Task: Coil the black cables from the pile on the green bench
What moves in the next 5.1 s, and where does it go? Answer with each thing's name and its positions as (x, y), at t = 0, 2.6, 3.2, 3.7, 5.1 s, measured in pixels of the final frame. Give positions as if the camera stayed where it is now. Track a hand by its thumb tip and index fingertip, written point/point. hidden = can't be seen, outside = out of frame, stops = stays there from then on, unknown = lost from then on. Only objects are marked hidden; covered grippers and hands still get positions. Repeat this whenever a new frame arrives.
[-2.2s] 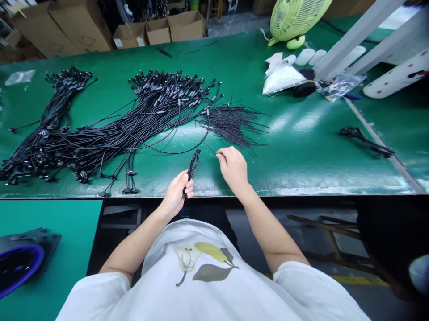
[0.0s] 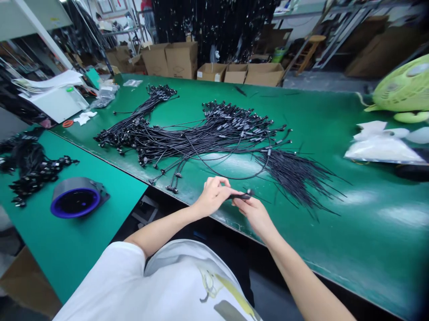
black cable: (231, 177) (219, 170) (252, 97) (247, 149) (251, 207)
right hand: (236, 195)/(236, 205) (226, 177)/(224, 173) (285, 83)/(267, 87) (301, 181)/(313, 185) (247, 195)/(241, 204)

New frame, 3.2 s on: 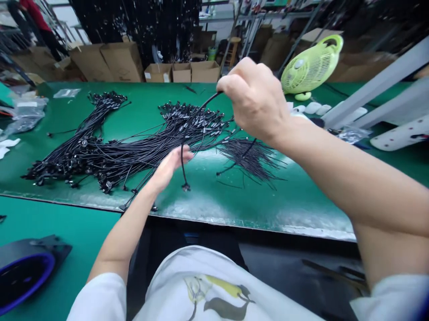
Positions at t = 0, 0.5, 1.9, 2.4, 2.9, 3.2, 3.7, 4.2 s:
black cable: (201, 107) (211, 153) (217, 208) (212, 206) (212, 210) (214, 212) (213, 211) (215, 215)
left hand: (177, 155)/(184, 152) (151, 173)/(158, 176) (211, 207)/(213, 225) (212, 213)/(213, 219) (207, 209)/(216, 215) (208, 212)/(216, 218) (216, 217)/(215, 230) (222, 220)/(221, 231)
right hand: (226, 90)/(211, 94) (258, 167)/(266, 168) (222, 195)/(219, 204) (224, 194)/(213, 197) (221, 196)/(214, 190) (222, 194)/(218, 202) (224, 195)/(215, 203) (234, 201)/(227, 197)

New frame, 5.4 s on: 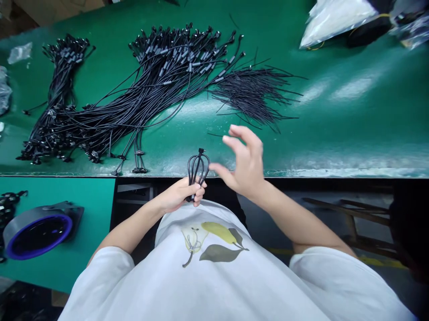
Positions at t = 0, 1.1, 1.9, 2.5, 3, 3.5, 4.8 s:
black cable: (197, 172) (205, 195) (213, 150) (207, 144) (213, 142) (195, 191) (176, 143)
black twist tie: hidden hidden (257, 105) (266, 106) (202, 153) hidden (198, 142)
left hand: (204, 185)/(204, 189) (211, 187)/(204, 199) (205, 164)/(207, 169) (206, 156)/(204, 164) (211, 155)/(214, 148) (213, 179)/(207, 181) (191, 151)/(204, 143)
right hand: (204, 174)/(203, 163) (214, 188)/(217, 190) (261, 104)/(258, 106) (272, 103)/(269, 107) (220, 154)/(218, 156) (210, 179)/(213, 179) (199, 147)/(202, 159)

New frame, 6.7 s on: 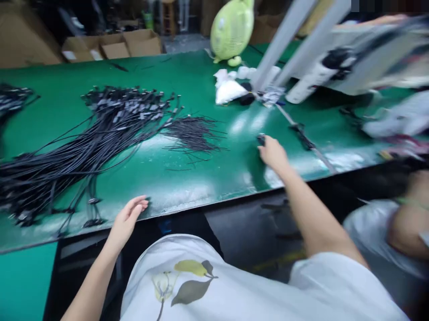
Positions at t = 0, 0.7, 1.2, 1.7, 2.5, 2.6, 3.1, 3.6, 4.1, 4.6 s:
black cable: (261, 140) hidden hidden (282, 139) stops
black cable: hidden hidden (151, 76) (140, 180) (161, 130) (153, 133) (155, 195) (109, 186) (149, 204) (154, 208)
left hand: (143, 203)/(147, 198) (69, 175)/(79, 172) (30, 178)/(36, 186) (136, 192)/(142, 185) (101, 195)/(108, 192) (100, 194)/(106, 190) (148, 210)/(158, 208) (63, 205)/(79, 196) (146, 215)/(153, 217) (160, 215)/(164, 210)
right hand: (256, 142)/(260, 142) (150, 170)/(144, 158) (165, 63)/(178, 68) (167, 194)/(174, 195) unknown

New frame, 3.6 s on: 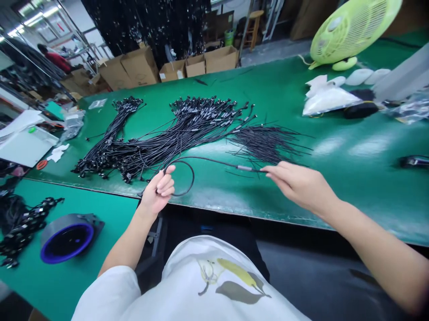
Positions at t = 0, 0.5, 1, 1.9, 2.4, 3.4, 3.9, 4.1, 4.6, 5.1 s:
black cable: (191, 168) (218, 192) (218, 197) (224, 203) (226, 225) (229, 227) (232, 214) (231, 195) (227, 195) (225, 182)
black twist tie: hidden hidden hidden hidden hidden hidden hidden (301, 166) (300, 160) (219, 186)
left hand: (165, 171)/(173, 168) (215, 198)/(217, 204) (222, 206)/(223, 204) (229, 206)/(225, 217) (229, 225)/(223, 234) (228, 228)/(222, 233) (230, 213)/(225, 225) (229, 199)/(226, 208) (226, 200)/(224, 208) (225, 188)/(229, 189)
right hand: (266, 180)/(260, 178) (226, 189)/(224, 188) (227, 182)/(226, 192) (238, 208)/(226, 194) (231, 228)/(236, 226) (238, 228)/(237, 229) (280, 182)/(275, 185) (312, 166)/(309, 168) (312, 156)/(308, 157) (230, 194)/(228, 194)

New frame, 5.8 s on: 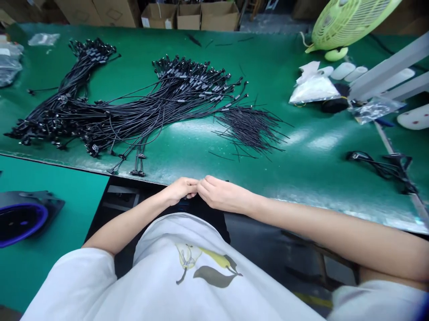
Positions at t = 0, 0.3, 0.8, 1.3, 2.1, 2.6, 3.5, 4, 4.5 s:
black cable: (188, 198) (221, 182) (197, 162) (192, 177) (202, 170) (220, 181) (204, 153) (199, 155) (201, 159)
black twist tie: (198, 166) (197, 165) (196, 165) (193, 176) (204, 176) (219, 182) (205, 158) (199, 158) (201, 161)
left hand: (203, 190)/(196, 194) (201, 188)/(206, 190) (189, 164)/(202, 161) (186, 162)/(197, 170) (205, 181)/(206, 171) (218, 176)/(224, 185) (207, 156)/(212, 156) (196, 148)/(205, 152) (198, 144)/(207, 150)
right hand: (204, 191)/(206, 190) (209, 187)/(213, 191) (199, 166)/(199, 173) (198, 178)/(199, 185) (209, 173)/(210, 183) (234, 152)/(229, 158) (210, 175)/(210, 168) (206, 174)/(202, 175) (205, 177)/(205, 178)

